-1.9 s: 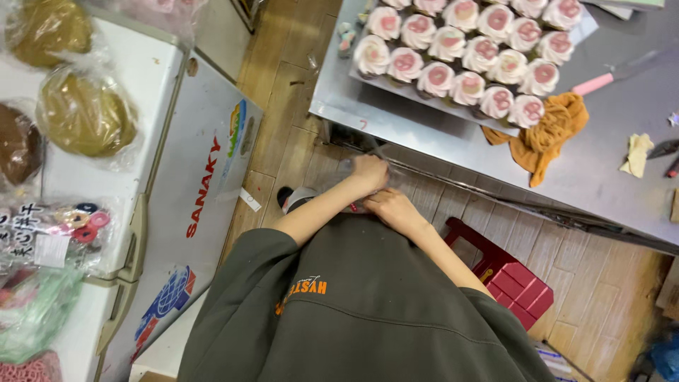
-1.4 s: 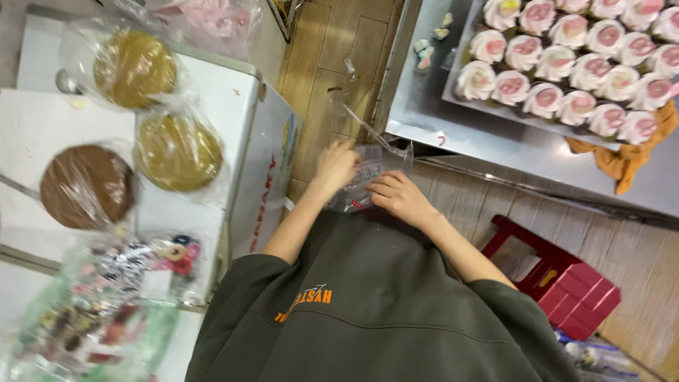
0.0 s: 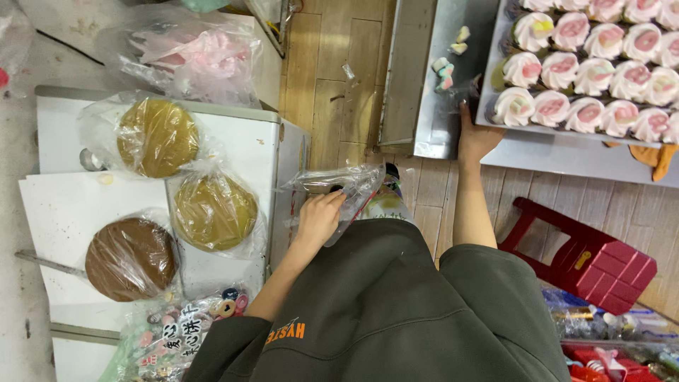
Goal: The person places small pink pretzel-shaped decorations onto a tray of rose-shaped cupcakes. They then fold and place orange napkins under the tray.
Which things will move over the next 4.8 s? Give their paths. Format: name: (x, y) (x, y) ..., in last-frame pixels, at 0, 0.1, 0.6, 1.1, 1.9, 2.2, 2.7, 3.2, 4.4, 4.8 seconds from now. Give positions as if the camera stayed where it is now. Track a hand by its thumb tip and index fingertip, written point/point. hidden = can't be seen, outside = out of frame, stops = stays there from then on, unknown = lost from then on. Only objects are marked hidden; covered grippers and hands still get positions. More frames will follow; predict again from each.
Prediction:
clear plastic candy bag: (345, 191) (348, 192) (352, 190) (367, 166) (367, 172) (381, 176) (364, 157) (365, 162) (365, 146) (364, 145)
left hand: (336, 209)/(343, 196) (337, 209)/(345, 196) (341, 208)/(351, 196) (354, 188)/(369, 166) (355, 204)/(373, 176) (364, 208)/(376, 183) (346, 190)/(350, 153) (354, 187)/(361, 154) (351, 179)/(355, 147) (352, 180)/(354, 147)
right hand: (463, 105)/(488, 100) (460, 108)/(494, 101) (455, 117)/(461, 116) (394, 193)/(397, 192) (375, 195)/(369, 188) (366, 186)/(367, 173) (461, 159)/(485, 151) (399, 175)/(400, 167) (431, 94)/(446, 93) (434, 93)/(445, 94)

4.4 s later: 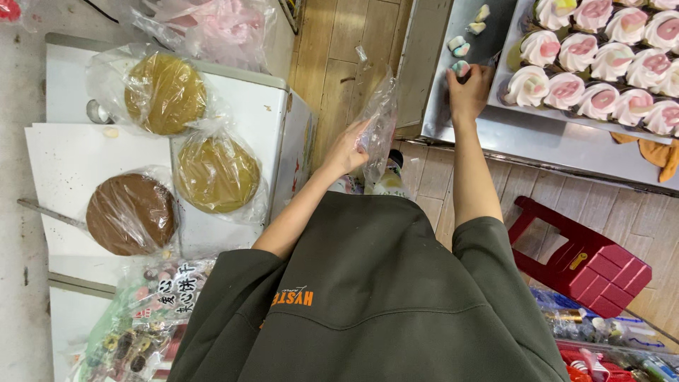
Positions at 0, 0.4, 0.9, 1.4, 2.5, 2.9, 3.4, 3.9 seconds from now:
clear plastic candy bag: (378, 119) (377, 118) (384, 107) (371, 113) (371, 107) (353, 127) (348, 88) (340, 115)
pink and blue marshmallow: (460, 69) (462, 71) (384, 128) hidden hidden hidden hidden hidden
left hand: (361, 151)/(368, 119) (361, 153)/(366, 119) (376, 147)/(373, 106) (362, 155)/(354, 115) (354, 141)/(356, 107) (346, 160)/(339, 128) (346, 134)/(339, 96) (335, 143)/(332, 98)
right hand: (449, 72)/(464, 73) (452, 71)/(464, 73) (388, 133)/(393, 119) (447, 45)/(482, 32) (443, 45)/(471, 29) (469, 21)/(488, 14) (374, 104)/(367, 87) (336, 151)/(354, 72)

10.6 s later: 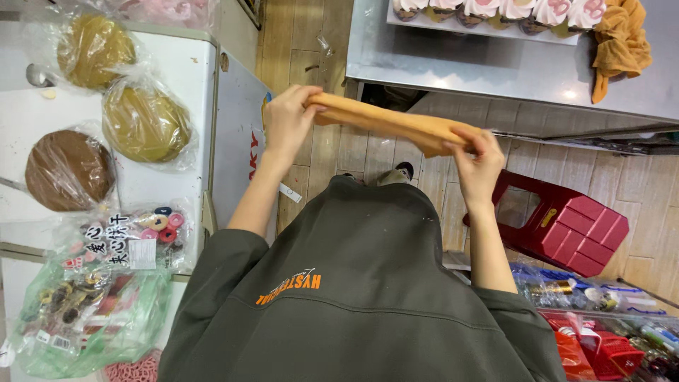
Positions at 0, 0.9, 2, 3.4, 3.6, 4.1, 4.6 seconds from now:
orange cloth napkin: (390, 123) (372, 141) outside (594, 56) (573, 75) (370, 58) (435, 64)
orange cloth napkin: (624, 45) (624, 45) (624, 45) (624, 45) (624, 45) (625, 30) outside
left hand: (321, 108)/(317, 92) (313, 131)/(348, 110) outside (563, 108)/(585, 81) (539, 123)/(557, 103) (361, 75)/(358, 70) (461, 87)/(441, 51)
right hand: (451, 145)/(456, 130) (418, 140)/(406, 110) (430, 158)/(421, 156) (511, 201)/(497, 200) (520, 192)/(507, 191) (605, 69)/(637, 31) outside

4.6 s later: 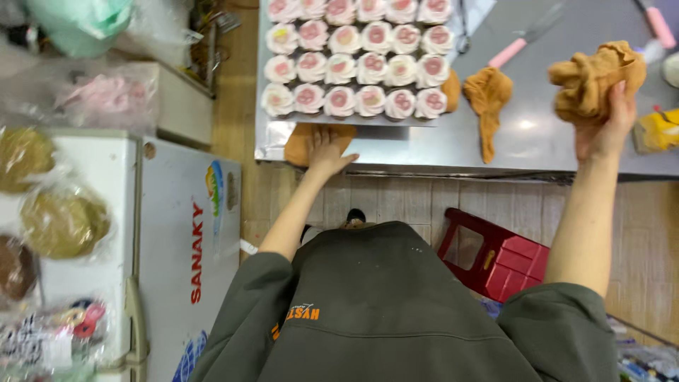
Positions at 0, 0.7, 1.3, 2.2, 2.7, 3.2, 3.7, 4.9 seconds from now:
orange cloth napkin: (316, 143) (295, 143) stops
orange cloth napkin: (594, 83) (392, 185) (294, 217) (346, 192) (342, 175) (335, 189) (344, 212) (322, 130)
left hand: (359, 154)/(337, 123) (395, 196)/(398, 177) (306, 216)/(295, 198) (272, 198)/(299, 189) (288, 194)/(277, 176) (276, 196)/(272, 193) (243, 213)/(297, 194) (342, 152)/(328, 120)
right hand: (623, 89)/(614, 69) (420, 206)/(418, 193) (320, 219)/(320, 213) (420, 188)/(412, 175) (396, 187)/(399, 169) (401, 180)/(407, 176) (431, 165)/(403, 153) (421, 195)/(422, 183)

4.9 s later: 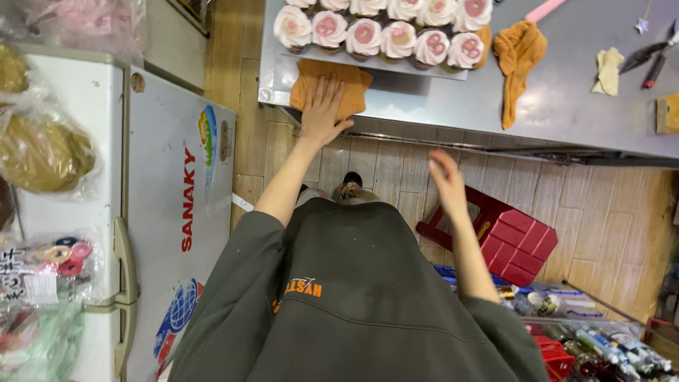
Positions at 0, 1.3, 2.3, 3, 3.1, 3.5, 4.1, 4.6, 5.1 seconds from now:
orange cloth napkin: (316, 95) (316, 95) (316, 95) (316, 95) (316, 95) (316, 95) (316, 95) (316, 95) (271, 87)
orange cloth napkin: (333, 87) (325, 88) (325, 88) (325, 88) (325, 88) (325, 88) (325, 88) (325, 88) (328, 74)
orange cloth napkin: (518, 56) (480, 188) (342, 137) (356, 174) (362, 181) (356, 159) (335, 132) (318, 95) (323, 108)
left hand: (351, 115)/(340, 77) (415, 217)/(415, 185) (269, 144)/(255, 122) (265, 163)/(263, 161) (239, 167)/(253, 150) (247, 173)/(298, 141) (319, 122)/(325, 110) (303, 114)/(295, 107) (307, 114)/(314, 112)
right hand: (432, 166)/(433, 153) (527, 184)/(532, 173) (416, 138)/(417, 122) (441, 159)/(448, 155) (471, 139)/(463, 135) (416, 141)/(384, 120) (357, 133)/(355, 121) (338, 102)/(348, 106) (345, 120)/(337, 116)

